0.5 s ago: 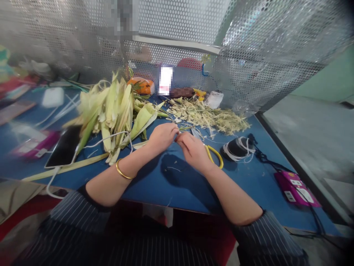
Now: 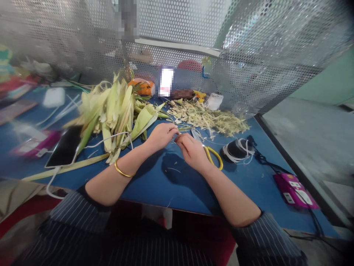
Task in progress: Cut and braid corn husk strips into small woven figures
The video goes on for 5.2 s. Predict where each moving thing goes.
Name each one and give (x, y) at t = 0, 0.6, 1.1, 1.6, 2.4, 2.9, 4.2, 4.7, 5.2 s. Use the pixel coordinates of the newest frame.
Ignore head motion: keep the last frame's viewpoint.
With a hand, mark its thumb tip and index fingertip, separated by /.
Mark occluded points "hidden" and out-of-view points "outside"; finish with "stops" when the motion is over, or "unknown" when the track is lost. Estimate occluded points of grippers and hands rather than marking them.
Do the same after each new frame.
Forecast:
bundle of pale green corn husk strips: (178, 131) (177, 130) (185, 138) (181, 130) (177, 130) (178, 133) (178, 131) (185, 138) (162, 147)
left hand: (176, 130)/(176, 137) (174, 131)/(174, 136) (183, 140)/(183, 145) (179, 131)/(179, 135) (177, 130)/(178, 133) (176, 134)/(179, 136) (177, 132)/(179, 135) (186, 140)/(185, 142) (180, 128)/(181, 130)
right hand: (179, 144)/(177, 147) (181, 142)/(177, 145) (186, 138)/(186, 140) (184, 140)/(182, 143) (181, 144)/(176, 148) (183, 142)/(179, 145) (185, 139)/(183, 145) (192, 132)/(192, 135) (185, 141)/(182, 144)

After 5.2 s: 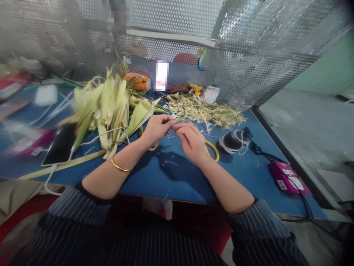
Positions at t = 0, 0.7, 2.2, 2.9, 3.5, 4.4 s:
bundle of pale green corn husk strips: (158, 141) (168, 137) (166, 149) stops
left hand: (176, 122)/(177, 123) (176, 137)/(178, 142) (178, 125)/(179, 125) (178, 127)/(182, 130) (177, 127)/(179, 127) (178, 127)/(179, 128)
right hand: (181, 133)/(177, 137) (187, 128)/(183, 132) (178, 131)/(179, 134) (173, 135)/(177, 140) (176, 132)/(177, 136) (177, 129)/(178, 137)

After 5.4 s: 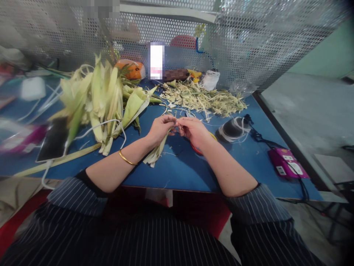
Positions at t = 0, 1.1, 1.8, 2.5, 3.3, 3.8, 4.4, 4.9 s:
left hand: (179, 124)/(177, 122) (178, 124)/(177, 127) (172, 123)/(172, 126) (178, 122)/(175, 124) (176, 131)/(177, 132) (177, 126)/(177, 129) (175, 126)/(174, 124) (171, 126)/(173, 126)

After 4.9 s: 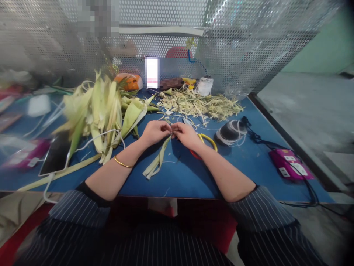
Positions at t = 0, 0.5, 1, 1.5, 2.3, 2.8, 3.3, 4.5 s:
bundle of pale green corn husk strips: (160, 155) (160, 155) (161, 155) (161, 156) (160, 156) (160, 155) (161, 146) (161, 150)
left hand: (170, 133)/(171, 133) (171, 130)/(169, 132) (172, 128)/(171, 130) (173, 128)/(171, 130) (171, 127)/(172, 128) (172, 127)/(171, 129) (162, 122)/(162, 124) (168, 123)/(167, 125)
right hand: (174, 132)/(170, 130) (175, 132)/(171, 131) (174, 133)/(171, 131) (174, 133)/(172, 131) (174, 131)/(172, 127) (177, 127)/(176, 127) (182, 124)/(181, 126) (177, 125)/(178, 127)

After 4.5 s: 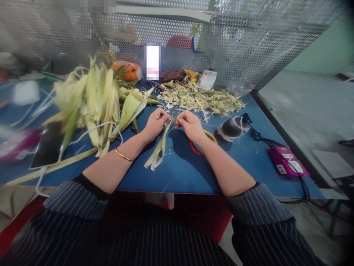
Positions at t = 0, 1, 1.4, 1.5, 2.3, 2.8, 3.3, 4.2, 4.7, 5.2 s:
bundle of pale green corn husk strips: (160, 145) (159, 152) (159, 154) (159, 154) (160, 151) (160, 150) stops
left hand: (169, 117)/(168, 119) (177, 126)/(175, 129) (177, 132)/(176, 133) (176, 130)/(176, 132) (176, 125)/(173, 125) (176, 123)/(172, 123) (176, 125)/(172, 123) (172, 123)/(173, 122) (175, 122)/(174, 123) (175, 120)/(172, 122)
right hand: (178, 120)/(179, 121) (175, 121)/(176, 120) (176, 121)/(175, 118) (179, 119)/(176, 114) (179, 125)/(179, 128) (178, 121)/(178, 124) (178, 122)/(179, 123) (175, 123)/(176, 119) (177, 122)/(175, 110) (175, 122)/(174, 122)

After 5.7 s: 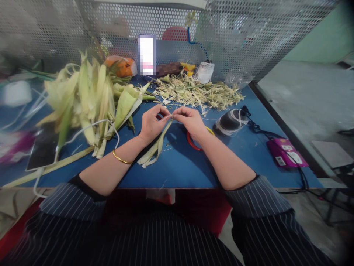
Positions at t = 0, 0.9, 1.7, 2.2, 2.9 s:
bundle of pale green corn husk strips: (157, 144) (158, 136) (159, 141) (157, 144) (161, 137)
left hand: (173, 115)/(169, 117) (162, 113)/(161, 115) (163, 110)/(160, 112) (167, 111)/(164, 113) (179, 118)/(174, 121)
right hand: (174, 116)/(174, 117) (180, 112)/(180, 114) (173, 115)/(174, 117) (169, 118)/(168, 115) (177, 111)/(176, 111)

